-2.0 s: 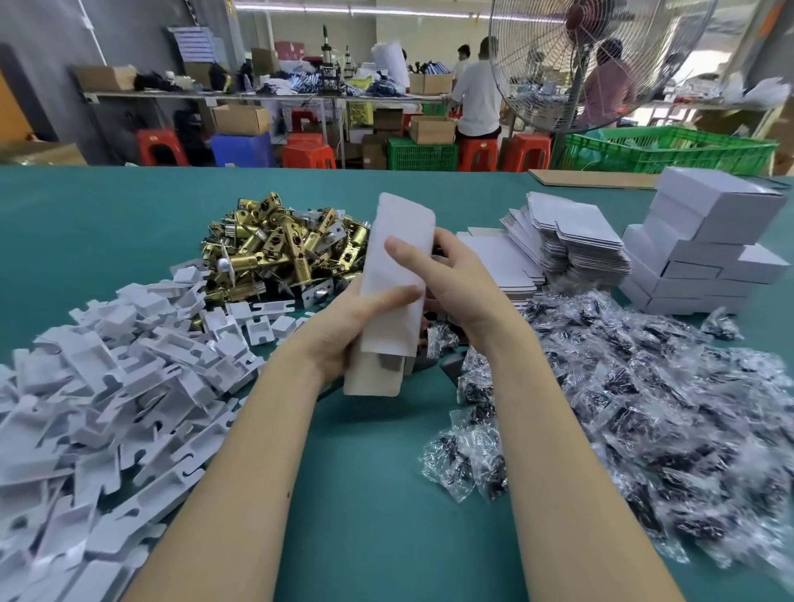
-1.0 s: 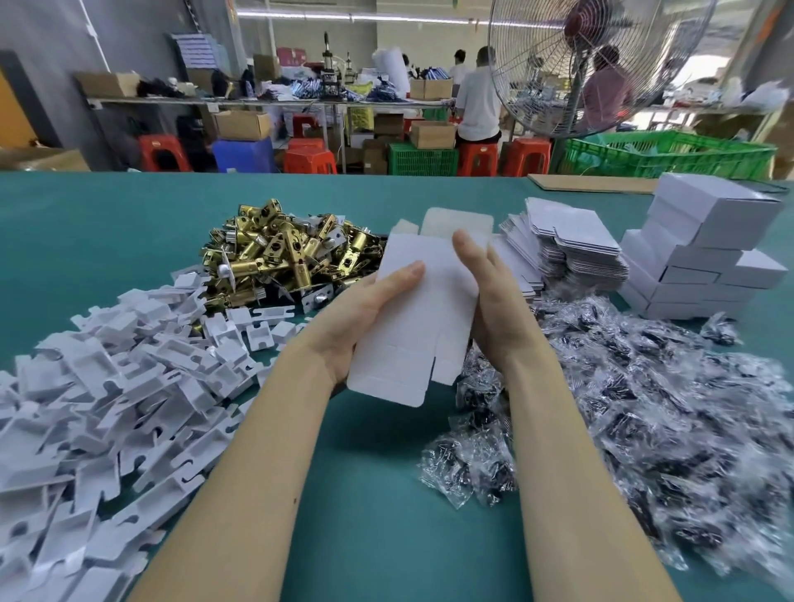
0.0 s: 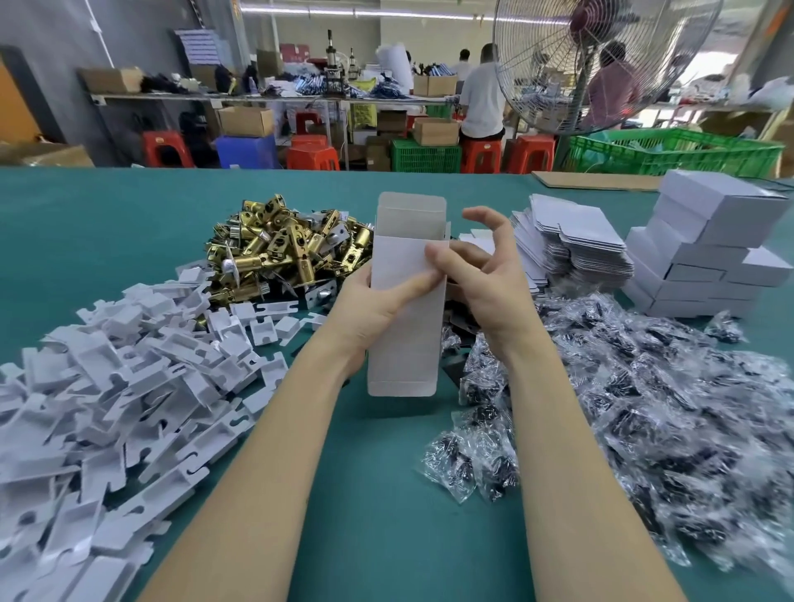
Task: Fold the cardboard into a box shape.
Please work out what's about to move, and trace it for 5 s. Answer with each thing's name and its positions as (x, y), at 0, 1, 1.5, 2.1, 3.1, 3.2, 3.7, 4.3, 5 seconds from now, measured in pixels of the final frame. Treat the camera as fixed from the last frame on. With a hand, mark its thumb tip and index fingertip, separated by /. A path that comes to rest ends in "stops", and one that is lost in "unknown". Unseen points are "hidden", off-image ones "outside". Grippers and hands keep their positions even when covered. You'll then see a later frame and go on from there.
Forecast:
white cardboard box: (408, 300) (413, 302) (411, 307) (405, 311) (411, 323) (415, 323) (440, 319) stops
left hand: (440, 269)/(427, 260) (394, 260)/(379, 231) (383, 258)/(391, 256) (368, 249)/(379, 239) (387, 253)/(398, 252) (389, 250)/(400, 250) (397, 246)/(406, 254) (399, 247)/(408, 249) (416, 240)/(431, 238)
right hand: (427, 247)/(457, 216) (433, 262)/(440, 237) (429, 271)/(433, 254) (423, 270)/(425, 250) (418, 270)/(420, 254) (421, 269)/(424, 252) (431, 251)/(430, 240) (435, 249)/(427, 243) (443, 245)/(429, 226)

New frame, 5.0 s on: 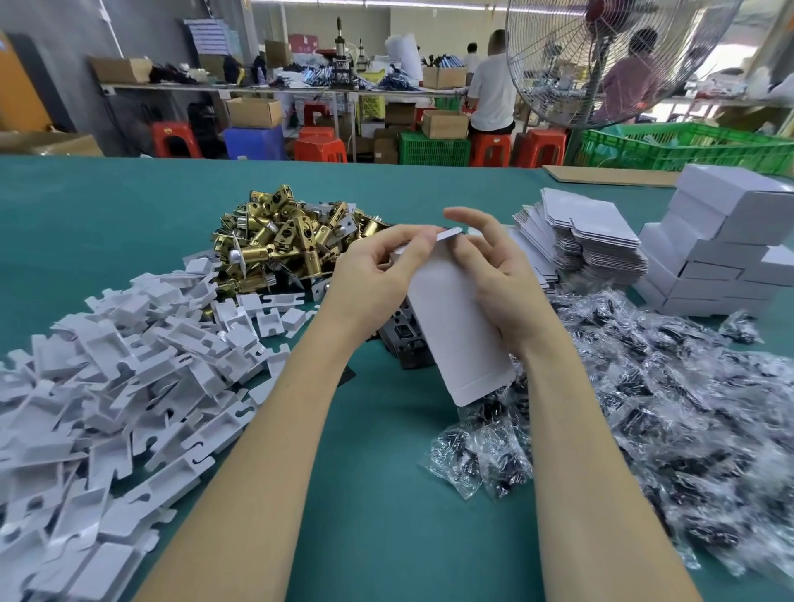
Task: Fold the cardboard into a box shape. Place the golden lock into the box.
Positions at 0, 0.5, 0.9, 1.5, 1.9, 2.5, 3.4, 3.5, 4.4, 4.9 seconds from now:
white cardboard box: (454, 315) (450, 313) (447, 319) (466, 319) (445, 317) (424, 323) (394, 258) (418, 238) (441, 260) (421, 277)
left hand: (426, 233)/(441, 231) (411, 239)/(427, 229) (404, 247)/(419, 239) (422, 249)/(436, 237) (421, 257)/(433, 243) (407, 255)/(414, 252) (374, 268)/(396, 275) (373, 274)/(396, 276) (413, 329)/(402, 313) (407, 331)/(391, 328)
right hand: (453, 238)/(439, 218) (441, 240)/(432, 219) (440, 244)/(428, 223) (457, 243)/(442, 230) (444, 244)/(443, 237) (430, 252)/(430, 249) (412, 290)/(406, 271) (421, 283)/(417, 276) (320, 257)/(309, 265) (285, 243)/(291, 219)

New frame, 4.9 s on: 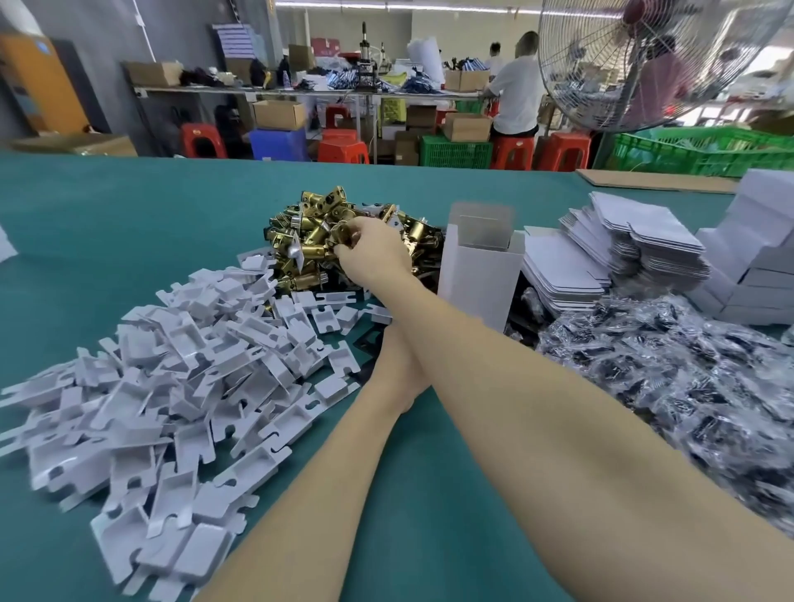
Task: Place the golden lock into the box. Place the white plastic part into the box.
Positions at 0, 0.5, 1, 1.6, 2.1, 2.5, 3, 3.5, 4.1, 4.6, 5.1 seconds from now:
white cardboard box: (479, 278) (483, 294) (482, 313) (453, 312) (453, 316) (454, 316) (441, 303) (468, 318) (442, 325) stops
golden lock latch: (316, 251) (432, 173) (502, 229) (499, 246) (482, 263) hidden hidden hidden hidden hidden hidden
left hand: (463, 331)/(448, 328) (482, 331)/(462, 318) (482, 353)/(469, 318) (440, 358)/(439, 320) (439, 361)/(439, 324) (441, 359)/(440, 322) (441, 352)/(437, 304) (452, 366)/(467, 304) (438, 381)/(443, 329) (428, 382)/(434, 331) (358, 322)/(372, 294)
right hand: (341, 242)/(345, 220) (450, 135)/(459, 134) (536, 183)/(520, 180) (533, 200)/(516, 204) (483, 229)/(463, 227) (484, 265)/(458, 274) (472, 340)/(467, 313) (470, 372)/(457, 343) (456, 386)/(437, 354) (450, 365)/(443, 347) (450, 371)/(441, 352)

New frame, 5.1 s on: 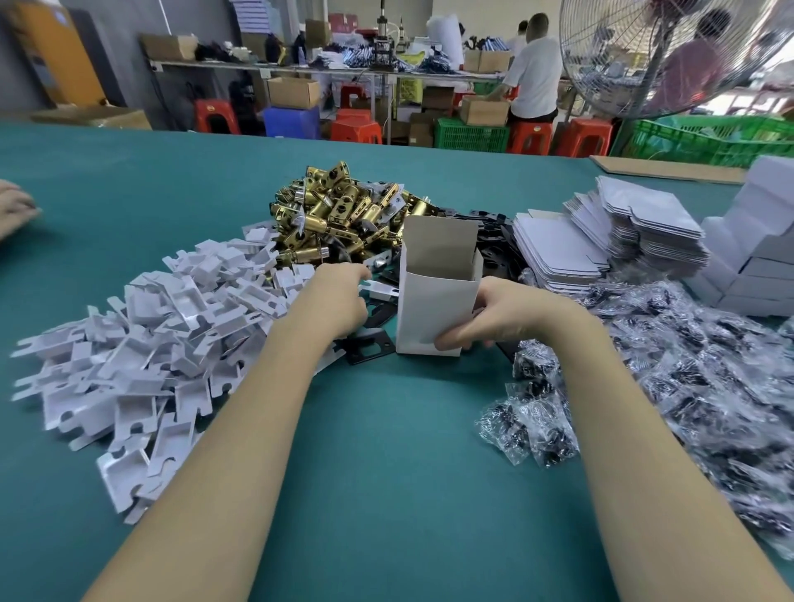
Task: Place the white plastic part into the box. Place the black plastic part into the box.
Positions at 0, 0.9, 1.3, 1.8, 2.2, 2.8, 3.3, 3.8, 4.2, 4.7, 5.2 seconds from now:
white plastic part: (378, 289) (389, 184) (443, 187) (427, 249) (436, 241) (428, 251) (430, 261) (430, 260) hidden hidden hidden
black plastic plate: hidden hidden (479, 320) (479, 320) (479, 320) (479, 320) (479, 320) (479, 320) (479, 320) (478, 323) (531, 199)
left hand: (355, 296)/(370, 269) (382, 181)/(385, 190) (439, 207)/(460, 145) (434, 245)/(427, 246) (421, 225)/(435, 226) (423, 232)/(441, 239) (417, 245)/(436, 259) (414, 244)/(438, 253) (435, 284)/(416, 221) (420, 335)/(426, 305) (429, 324)/(429, 295)
right hand: (440, 344)/(433, 326) (429, 327)/(429, 311) (442, 260)/(439, 241) (446, 267)/(443, 247) (446, 269)/(443, 252) (446, 268)/(443, 250) (447, 267)/(444, 253) (447, 265)/(444, 254) (447, 271)/(442, 251) (463, 318)/(467, 320) (528, 204)/(528, 179)

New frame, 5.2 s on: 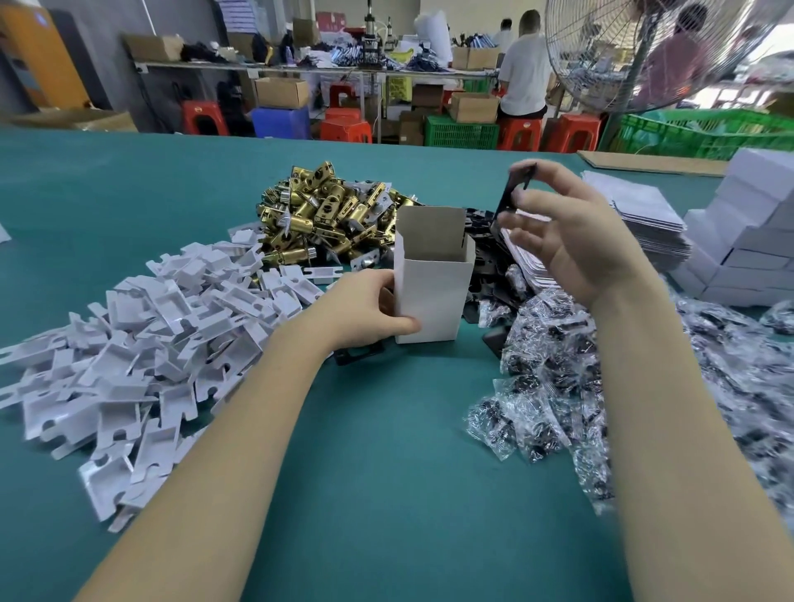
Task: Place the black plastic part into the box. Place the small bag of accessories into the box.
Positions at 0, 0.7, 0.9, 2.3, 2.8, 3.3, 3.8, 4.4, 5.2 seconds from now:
white cardboard box: (433, 285) (431, 287) (432, 287) (432, 289) (431, 287) (439, 301) (440, 298) (433, 283) (428, 280)
black plastic plate: (512, 195) (440, 225) (432, 226) (429, 250) (431, 234) (431, 247) hidden hidden hidden
left hand: (416, 323)/(417, 293) (417, 325)/(419, 294) (416, 323)/(418, 294) (419, 326)/(418, 297) (419, 321)/(421, 291) (414, 335)/(427, 298) (422, 332)/(434, 287) (421, 320)/(424, 272) (413, 316)/(419, 271)
right hand: (511, 200)/(510, 176) (446, 230)/(428, 212) (436, 228)/(425, 221) (450, 232)/(415, 235) (451, 220)/(421, 211) (457, 236)/(426, 237) (481, 212)/(458, 216) (507, 348)/(497, 334) (497, 346)/(504, 338)

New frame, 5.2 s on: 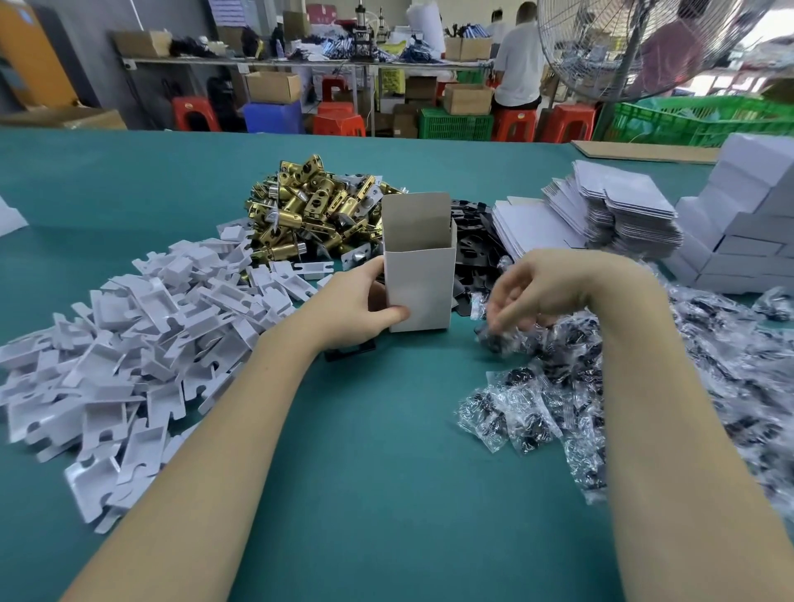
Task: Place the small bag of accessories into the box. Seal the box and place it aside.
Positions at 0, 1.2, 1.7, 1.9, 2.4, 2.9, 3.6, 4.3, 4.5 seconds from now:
small clear bag of accessories: (506, 339) (411, 222) (402, 241) (402, 241) (402, 241) hidden hidden hidden hidden
left hand: (403, 310)/(409, 265) (405, 309)/(406, 266) (405, 307)/(406, 267) (406, 309)/(401, 260) (401, 227)/(411, 241) (393, 257)/(401, 233) (396, 232)/(415, 237) (393, 241)/(402, 227) (399, 224)/(420, 230)
right hand: (487, 338)/(494, 330) (421, 198)/(424, 205) (456, 188)/(428, 195) (460, 202)/(460, 200) (452, 209)/(437, 230) (440, 208)/(423, 230) (436, 242)/(425, 233) (436, 242)/(431, 227) (437, 239)/(428, 226)

